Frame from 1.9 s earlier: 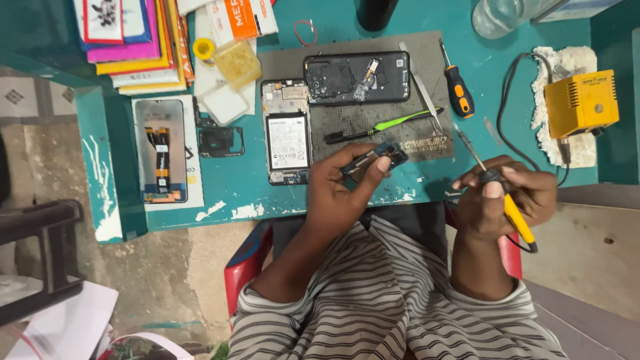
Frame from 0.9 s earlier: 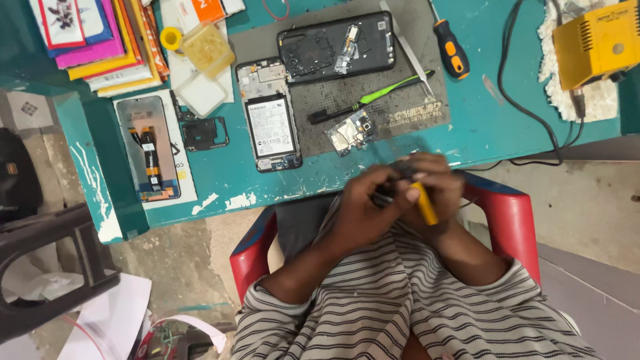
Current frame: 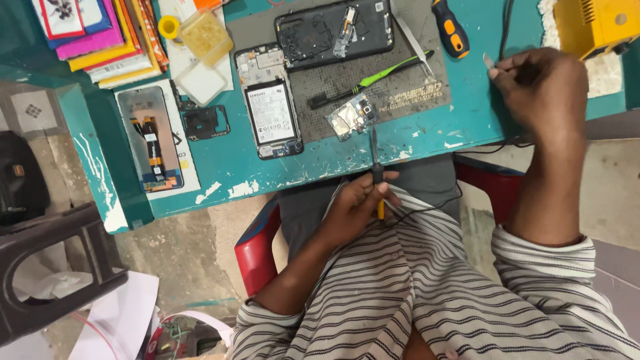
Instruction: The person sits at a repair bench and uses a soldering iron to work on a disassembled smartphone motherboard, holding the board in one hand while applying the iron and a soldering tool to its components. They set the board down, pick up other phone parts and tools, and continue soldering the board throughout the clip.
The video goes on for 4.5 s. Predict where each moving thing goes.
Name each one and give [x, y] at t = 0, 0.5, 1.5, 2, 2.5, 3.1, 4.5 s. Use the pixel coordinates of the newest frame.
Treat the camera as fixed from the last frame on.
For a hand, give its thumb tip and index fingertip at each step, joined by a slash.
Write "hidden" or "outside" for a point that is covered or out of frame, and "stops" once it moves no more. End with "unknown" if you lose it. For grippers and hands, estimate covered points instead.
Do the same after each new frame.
yellow-handled soldering iron: [378, 180] [382, 189] [382, 192] [382, 194] [382, 194] [388, 198] [387, 201]
small metal scalpel blade: [490, 64] [481, 80] [475, 101] [466, 131] hidden hidden [393, 151]
left hand: [384, 188]/[397, 177] [388, 195]/[400, 186] [389, 197]/[400, 189] [388, 198]/[401, 190] [389, 199]/[400, 193] [389, 205]/[399, 200] [397, 211]/[385, 205]
right hand: [497, 76]/[507, 73] [490, 86]/[504, 81] [496, 116]/[499, 111] [479, 156]/[484, 136] [485, 144]/[496, 144] [458, 128]/[467, 105] [411, 158]/[396, 144]

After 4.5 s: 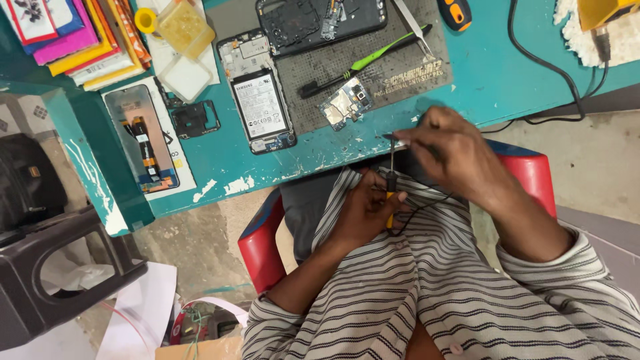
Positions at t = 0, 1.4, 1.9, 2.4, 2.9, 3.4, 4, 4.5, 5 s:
blue smartphone motherboard: [345, 104] [345, 104] [345, 104] [345, 99] [348, 112] [336, 77] [336, 86] stops
yellow-handled soldering iron: [391, 187] [385, 156] [439, 147] [514, 80] [525, 87] [424, 108] [402, 122] [398, 122] [396, 120]
small metal scalpel blade: [392, 137] [506, 43] stops
left hand: [402, 196]/[389, 191] [398, 168]/[399, 158] [450, 167]/[451, 136] [351, 113]/[327, 81] [360, 114]/[348, 99] [339, 79]/[334, 68] [341, 85]/[337, 76] stops
right hand: [413, 142]/[397, 128] [454, 276]/[440, 254] [479, 164]/[470, 129] [543, 89]/[510, 82] [558, 102]/[539, 82] [417, 107]/[433, 94] [396, 116]/[406, 115] [391, 117]/[400, 116] [389, 117]/[399, 116]

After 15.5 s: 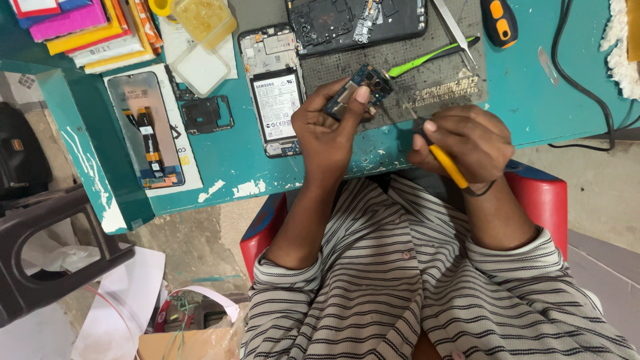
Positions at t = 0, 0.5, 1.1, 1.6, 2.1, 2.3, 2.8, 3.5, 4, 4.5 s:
blue smartphone motherboard: [357, 92] [335, 26] [363, 30] [372, 32] stops
yellow-handled soldering iron: [425, 132] [532, 80] [445, 132] stops
left hand: [363, 93]/[358, 80] [343, 26]/[336, 10] [373, 27]/[370, 11] [384, 29]/[381, 13] [380, 29]/[380, 15] [381, 30]/[379, 14] [380, 29]/[378, 13] [379, 32]/[376, 17] stops
right hand: [417, 128]/[435, 125] [543, 87]/[537, 77] [432, 126]/[452, 127] stops

